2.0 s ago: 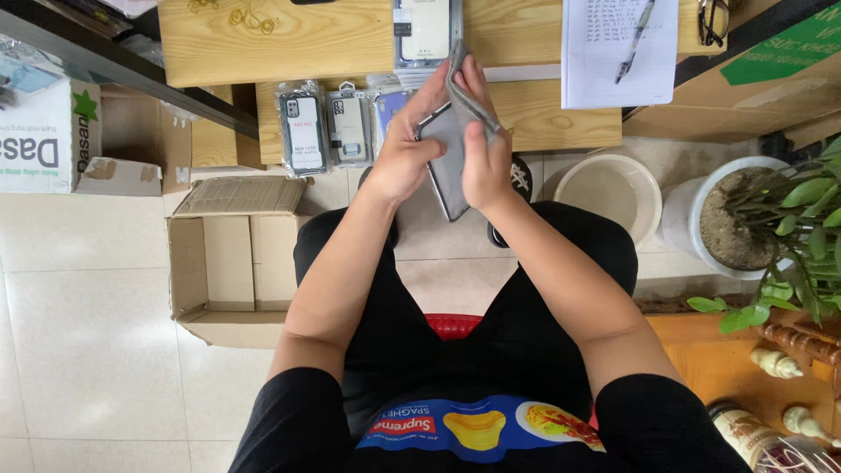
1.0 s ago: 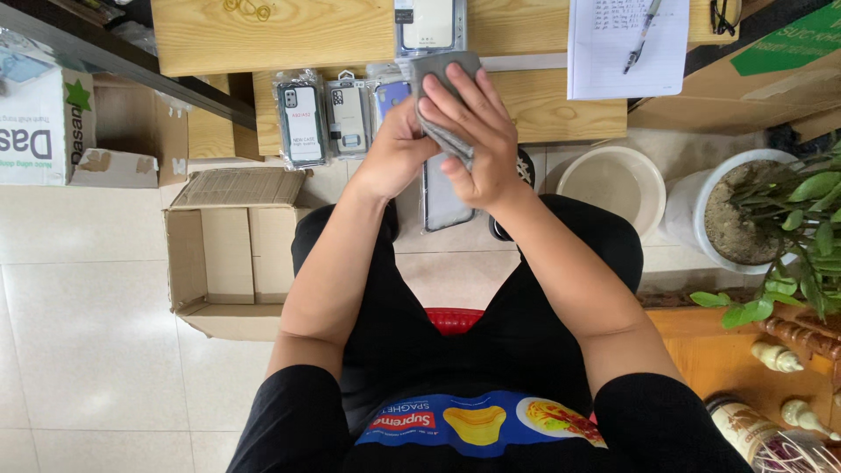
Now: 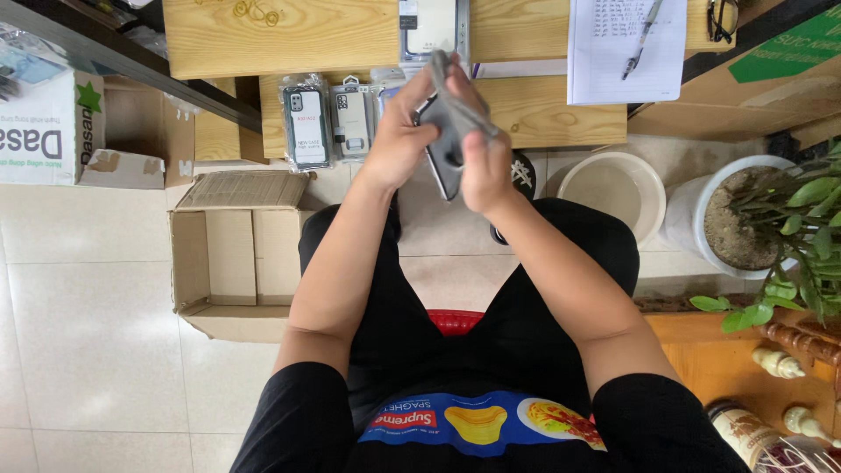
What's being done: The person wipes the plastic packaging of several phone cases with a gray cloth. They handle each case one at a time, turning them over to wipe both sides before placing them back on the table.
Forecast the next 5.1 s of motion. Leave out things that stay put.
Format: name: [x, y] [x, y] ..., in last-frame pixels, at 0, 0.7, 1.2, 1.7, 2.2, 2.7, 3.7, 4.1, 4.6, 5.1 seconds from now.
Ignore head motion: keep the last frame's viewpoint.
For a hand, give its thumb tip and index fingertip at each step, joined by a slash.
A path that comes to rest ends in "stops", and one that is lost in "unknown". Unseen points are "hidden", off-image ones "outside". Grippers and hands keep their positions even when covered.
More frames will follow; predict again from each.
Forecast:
gray cloth: [460, 102] [498, 95] [507, 93] [450, 112] [430, 127] [504, 69] [588, 70] [561, 71] [473, 102] [575, 71]
bagged white phone case with red flowers: [442, 147] [474, 169] [433, 113] [436, 82] [424, 73] [501, 133] outside outside hidden hidden
left hand: [437, 140]/[454, 64] [451, 170]/[487, 110] [391, 77]/[409, 65] [422, 86]/[445, 67] [374, 77]/[426, 74] [495, 153]/[501, 105] [457, 26]/outside [479, 31]/outside [443, 74]/[432, 85] [444, 144]/[439, 169]
right hand: [471, 137]/[448, 88] [504, 85]/[505, 108] [529, 96]/[510, 63] [461, 130]/[445, 95] [409, 182]/[398, 124] [500, 89]/[500, 34] [655, 49]/[624, 32] [615, 40]/[590, 39] [505, 69]/[491, 82] [640, 37]/[626, 23]

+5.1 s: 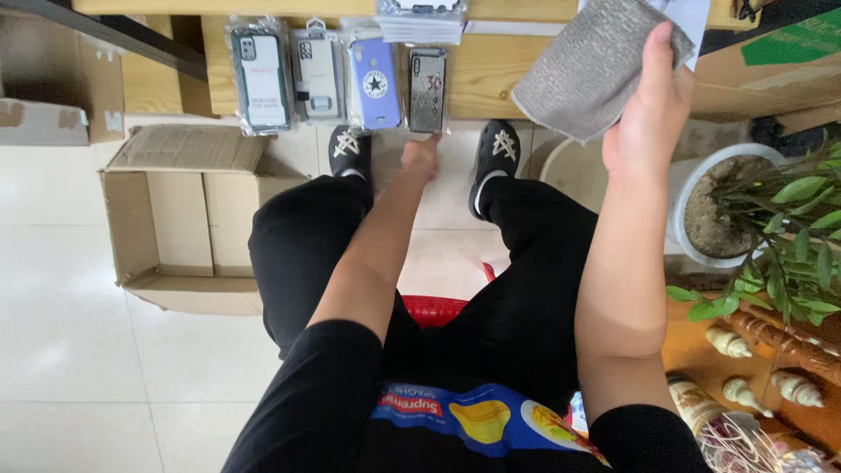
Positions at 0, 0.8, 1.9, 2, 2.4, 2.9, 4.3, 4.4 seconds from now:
gray cloth: [594, 68] [586, 26] [527, 90] [542, 66] [515, 29] [436, 123] [440, 119] [442, 117]
bagged gray phone case with pink 30 design: [427, 89] [474, 99] [473, 37] [464, 35] [484, 124] [427, 26] [427, 35] [426, 33]
left hand: [444, 132]/[438, 158] [471, 139]/[460, 120] [460, 85]/[438, 27] [457, 96]/[446, 14] [480, 165]/[514, 78] [406, 70]/[398, 4] [387, 51]/[408, 21] [381, 46]/[411, 24]
right hand: [667, 38]/[651, 21] outside [559, 49]/[560, 49] [604, 46]/[589, 33] [478, 105]/[486, 14] [424, 187]/[405, 139] [426, 198]/[403, 140] [428, 198]/[405, 141]

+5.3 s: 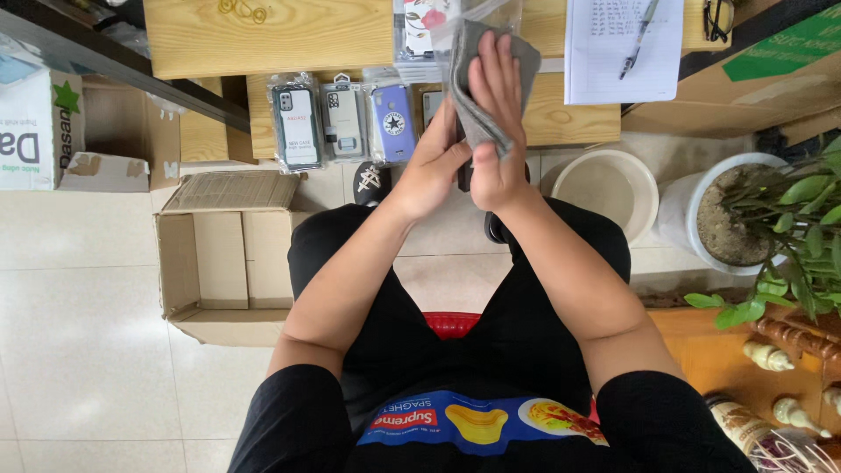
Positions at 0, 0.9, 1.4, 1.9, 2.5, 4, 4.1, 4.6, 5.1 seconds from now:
gray cloth: [489, 84] [452, 135] [527, 86] [460, 101] [511, 86] [460, 153] [470, 143] [515, 100] [459, 122]
bagged gray phone case with pink 30 design: [465, 121] [371, 61] [479, 103] [412, 76] [405, 75] [370, 59] [384, 61] [412, 55] [389, 53]
left hand: [481, 144]/[476, 80] [356, 75]/[336, 23] [475, 136]/[468, 75] [399, 93]/[389, 42] [390, 81]/[386, 37] [355, 72]/[338, 35] [374, 77]/[361, 35] [431, 91]/[433, 89] [411, 87]/[404, 62]
right hand: [488, 156]/[476, 70] [462, 124]/[444, 118] [558, 111]/[535, 46] [459, 133]/[465, 84] [538, 101]/[517, 59] [508, 114]/[512, 114] [532, 102]/[480, 94] [587, 82]/[540, 51] [454, 129]/[468, 87]

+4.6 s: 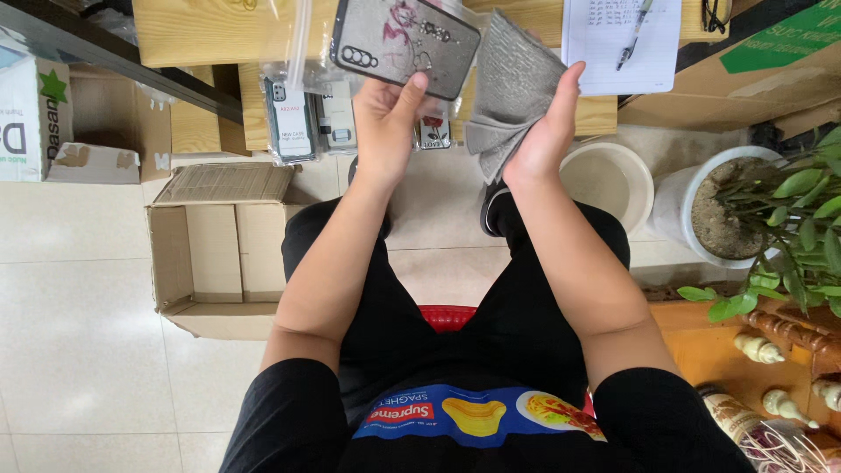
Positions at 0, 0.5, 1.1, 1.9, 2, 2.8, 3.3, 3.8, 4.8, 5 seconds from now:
gray cloth: [510, 92] [454, 115] [510, 69] [457, 116] [476, 106] [457, 106] [424, 138] [426, 124] [465, 84] [465, 104]
bagged gray phone case with pink 30 design: [405, 45] [382, 42] [410, 48] [386, 39] [401, 44] [379, 41] [354, 27] [415, 45] [452, 164] [451, 173]
left hand: [425, 82]/[426, 80] [404, 78]/[397, 52] [437, 90]/[438, 67] [405, 76]/[410, 59] [418, 84]/[408, 59] [403, 78]/[390, 50] [374, 65]/[363, 50] [359, 62]/[414, 39] [451, 161]/[476, 105] [453, 163]/[463, 159]
right hand: [583, 74]/[535, 42] [448, 122]/[463, 78] [542, 61]/[527, 23] [457, 109]/[466, 73] [470, 95]/[481, 65] [451, 105]/[465, 69] [433, 126]/[428, 107] [399, 192]/[382, 131] [461, 120]/[450, 67] [451, 142]/[428, 102]

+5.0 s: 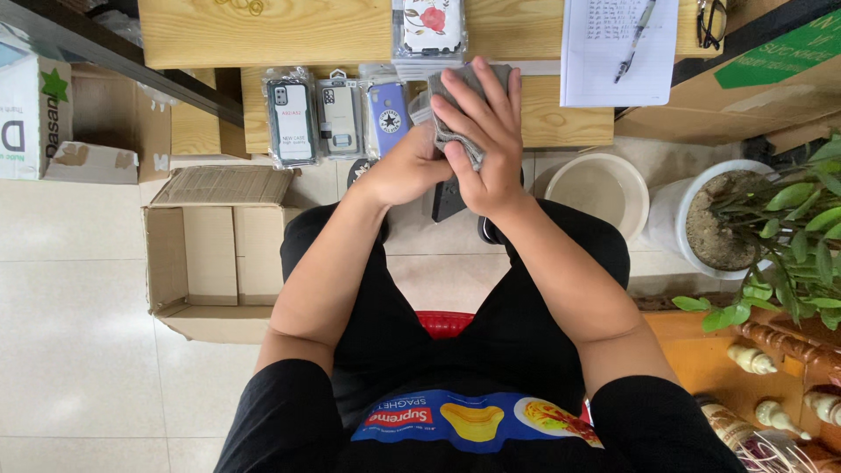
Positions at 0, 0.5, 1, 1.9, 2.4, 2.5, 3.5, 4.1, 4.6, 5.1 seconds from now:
gray cloth: [468, 110] [481, 103] [468, 105] [456, 97] [440, 130] [446, 115] [508, 76] [492, 89] [495, 87] [481, 110]
bagged gray phone case with pink 30 design: [452, 179] [453, 171] [458, 185] [450, 180] [442, 106] [441, 100] [445, 135] [459, 159] [453, 171] [450, 191]
left hand: [454, 169]/[464, 165] [455, 166]/[475, 110] [457, 161]/[453, 167] [408, 154]/[433, 116] [399, 103]/[436, 72] [402, 102]/[447, 69] [406, 83]/[450, 58] [438, 115]/[470, 79] [449, 140]/[461, 71] [432, 154]/[462, 121]
right hand: [454, 147]/[432, 108] [475, 115]/[462, 81] [450, 154]/[426, 123] [454, 161]/[422, 112] [421, 200]/[391, 156] [423, 187]/[400, 140] [517, 105]/[501, 69] [493, 90]/[491, 61] [479, 150]/[465, 96] [438, 173]/[412, 125]

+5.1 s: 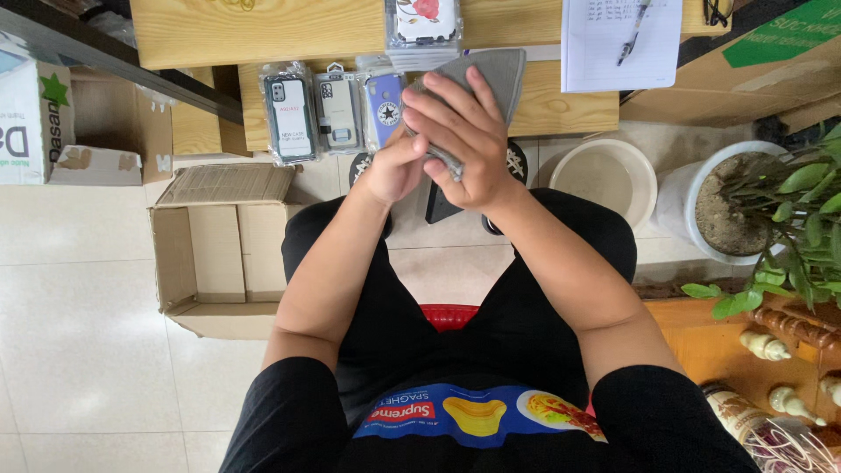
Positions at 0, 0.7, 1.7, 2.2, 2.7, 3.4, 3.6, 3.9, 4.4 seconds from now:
gray cloth: [473, 100] [509, 69] [488, 86] [443, 108] [463, 103] [488, 77] [496, 86] [505, 72] [471, 71]
bagged gray phone case with pink 30 design: [447, 184] [442, 156] [461, 168] [450, 190] [446, 192] [449, 162] [450, 146] [449, 152] [457, 170]
left hand: [427, 147]/[457, 113] [435, 128]/[427, 50] [448, 157]/[470, 76] [456, 114]/[448, 65] [430, 130]/[450, 90] [453, 139]/[450, 70] [441, 147]/[450, 67] [435, 142]/[438, 59] [449, 169]/[458, 72]
right hand: [432, 166]/[404, 119] [522, 74]/[517, 107] [496, 82]/[479, 83] [435, 163]/[416, 115] [429, 141]/[417, 102] [491, 83]/[485, 52] [510, 70]/[501, 101] [510, 91]/[506, 54] [472, 96]/[476, 48]

